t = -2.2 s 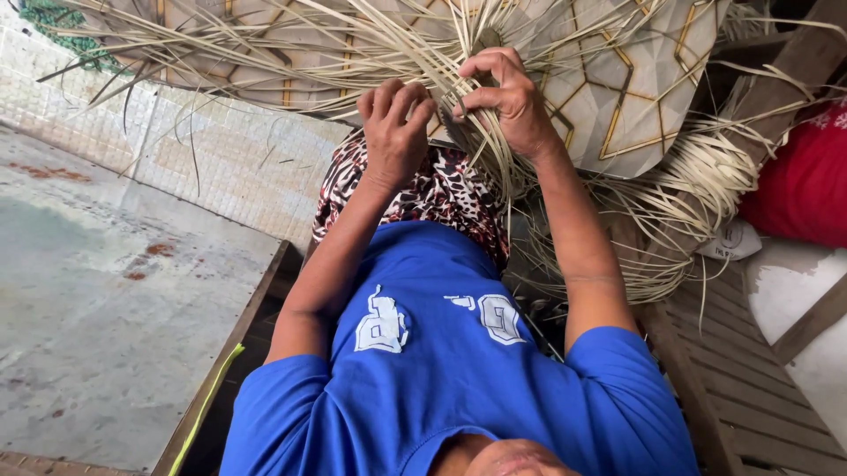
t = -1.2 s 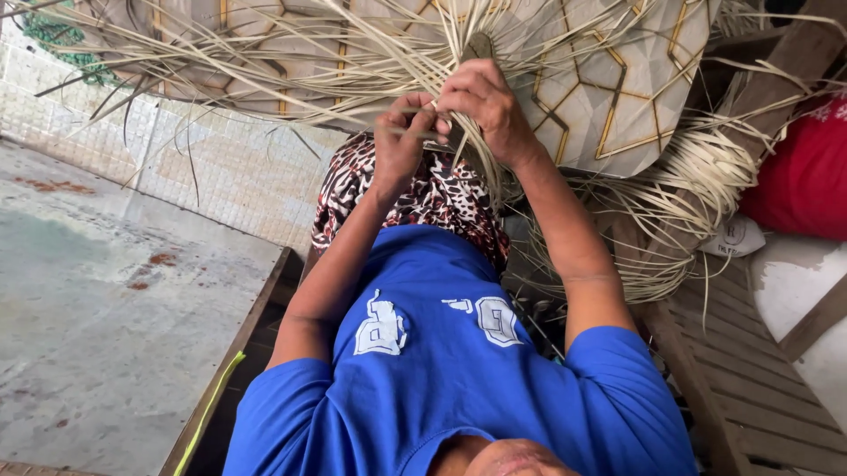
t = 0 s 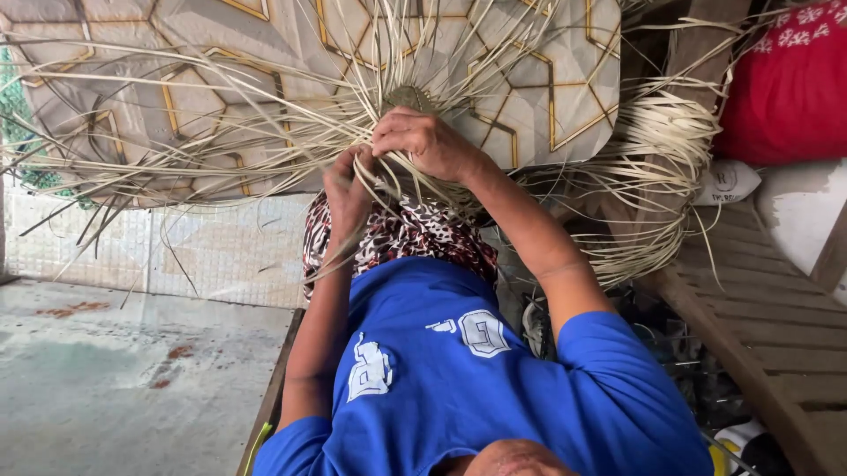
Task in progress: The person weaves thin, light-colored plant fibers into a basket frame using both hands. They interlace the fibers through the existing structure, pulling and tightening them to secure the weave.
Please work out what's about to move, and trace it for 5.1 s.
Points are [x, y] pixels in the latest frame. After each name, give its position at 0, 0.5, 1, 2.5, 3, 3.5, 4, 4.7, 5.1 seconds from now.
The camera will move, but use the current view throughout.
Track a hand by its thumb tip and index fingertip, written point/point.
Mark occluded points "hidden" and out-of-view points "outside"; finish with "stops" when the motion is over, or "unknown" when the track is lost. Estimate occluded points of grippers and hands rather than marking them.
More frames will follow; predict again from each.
partly woven basket with long pale fiber strands: [408, 135] [405, 137] [406, 140] [403, 153] [402, 152] [391, 144] [380, 121] [388, 121] [396, 125]
left hand: [374, 153]/[381, 156] [373, 151]/[383, 157] [377, 154]/[383, 163] [376, 169]/[374, 171] [380, 165]/[377, 161] [378, 140]/[369, 140] [326, 92]/[316, 104] [90, 53]/[119, 74] [339, 150]/[355, 161]
right hand: [381, 141]/[379, 154] [379, 151]/[381, 153] [375, 158]/[381, 153] [368, 166]/[375, 154] [374, 158]/[382, 157] [356, 194]/[367, 146] [408, 177]/[403, 168] [530, 165]/[579, 137] [396, 172]/[451, 101]

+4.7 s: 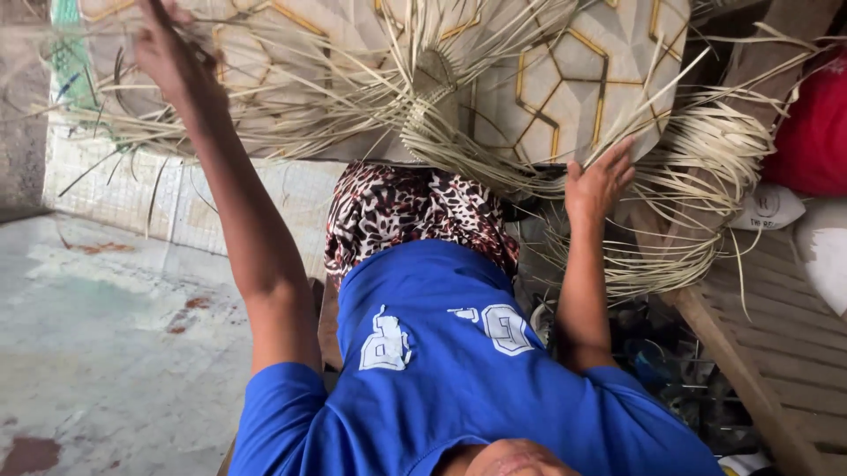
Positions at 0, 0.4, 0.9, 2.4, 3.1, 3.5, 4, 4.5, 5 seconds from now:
partly woven basket with long pale fiber strands: [433, 100] [441, 105] [447, 95] [441, 119] stops
left hand: outside/[174, 23] [381, 125]/[394, 138] [419, 106]/[424, 107] [448, 113]/[425, 125] [419, 99]/[418, 115] [386, 108]/[379, 114] [367, 158]/[368, 156] [393, 146]/[373, 162] [402, 146]/[406, 162]
right hand: [569, 163]/[626, 140] [437, 153]/[505, 86] [415, 163]/[453, 104] [415, 111]/[420, 109] [407, 109]/[417, 114] [342, 187]/[354, 179] [431, 122]/[436, 109] [466, 158]/[469, 160] [454, 142]/[453, 129]

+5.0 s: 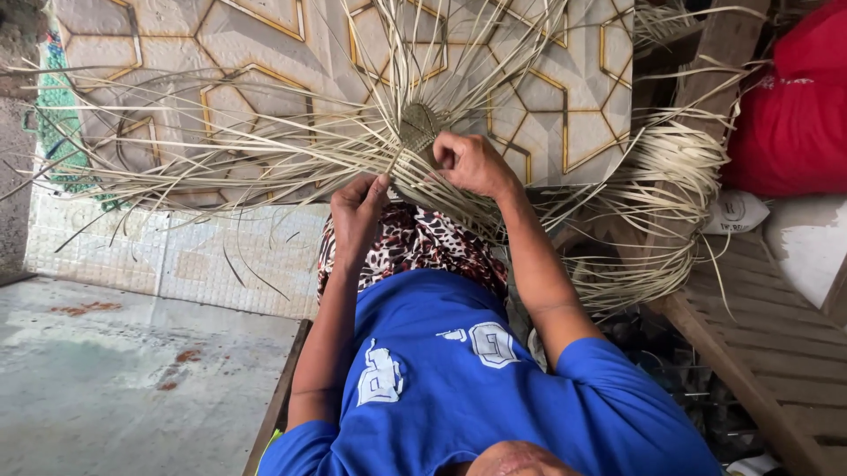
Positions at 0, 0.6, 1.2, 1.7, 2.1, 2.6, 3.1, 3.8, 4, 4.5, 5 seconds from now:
left hand: [388, 179]/[393, 194] [389, 179]/[396, 180] [395, 182]/[399, 189] [395, 180]/[402, 185] [397, 179]/[403, 180] [398, 180]/[400, 178] [370, 179]/[378, 172] [390, 169]/[391, 160] [390, 165]/[398, 164] [394, 168]/[400, 168] [385, 166]/[391, 169]
right hand: [436, 172]/[434, 161] [413, 142]/[402, 144] [413, 165]/[403, 157] [409, 160]/[404, 163] [417, 153]/[400, 166] [405, 160]/[398, 170] [426, 156]/[403, 175] [386, 167]/[389, 158] [388, 167]/[395, 159] [400, 150]/[391, 163] [398, 166]/[395, 171]

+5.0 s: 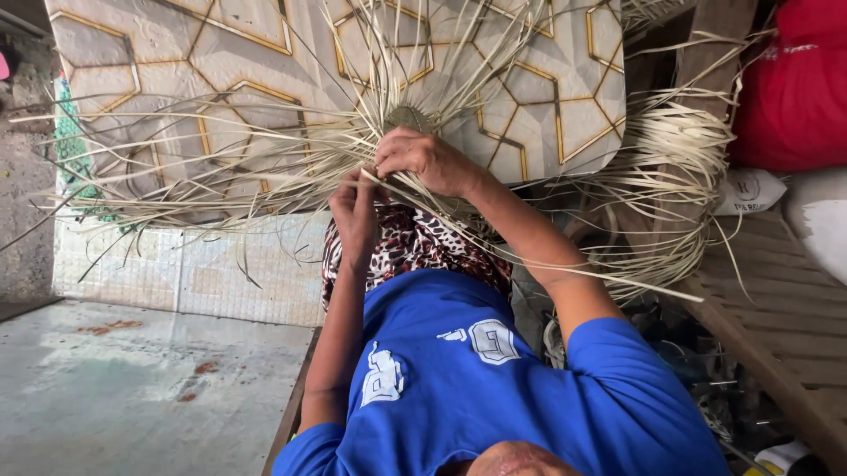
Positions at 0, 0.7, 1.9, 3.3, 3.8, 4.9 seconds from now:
partly woven basket with long pale fiber strands: [409, 153] [409, 159] [401, 161] [402, 171] [403, 167] [421, 175]
left hand: [371, 170]/[378, 173] [383, 171]/[388, 175] [381, 170]/[391, 172] [381, 176]/[386, 178] [387, 174]/[373, 159] [184, 142]/[198, 149]
right hand: [383, 169]/[381, 174] [386, 153]/[379, 169] [382, 171]/[383, 171] [384, 176]/[388, 173] [369, 226]/[370, 171] [452, 181]/[451, 172]

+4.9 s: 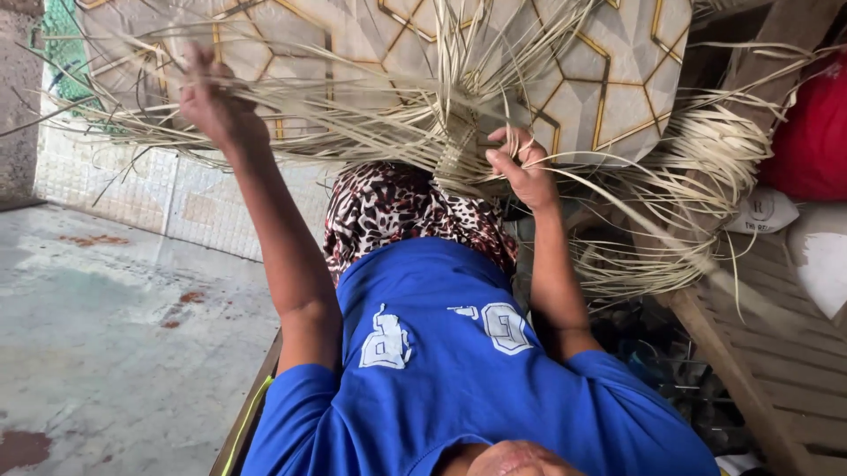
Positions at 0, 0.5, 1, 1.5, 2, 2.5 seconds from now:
partly woven basket with long pale fiber strands: [461, 139] [453, 126] [458, 120] [453, 124] [460, 127] [447, 115]
left hand: [203, 52]/[218, 64] [431, 150]/[418, 159] [448, 132]/[439, 133] [439, 139]/[435, 135] [465, 111]/[461, 98] [432, 83]/[429, 82]
right hand: [490, 152]/[491, 142] [480, 135]/[483, 125] [531, 134]/[588, 102] [453, 125]/[443, 119] [475, 93]/[472, 89] [395, 136]/[399, 140]

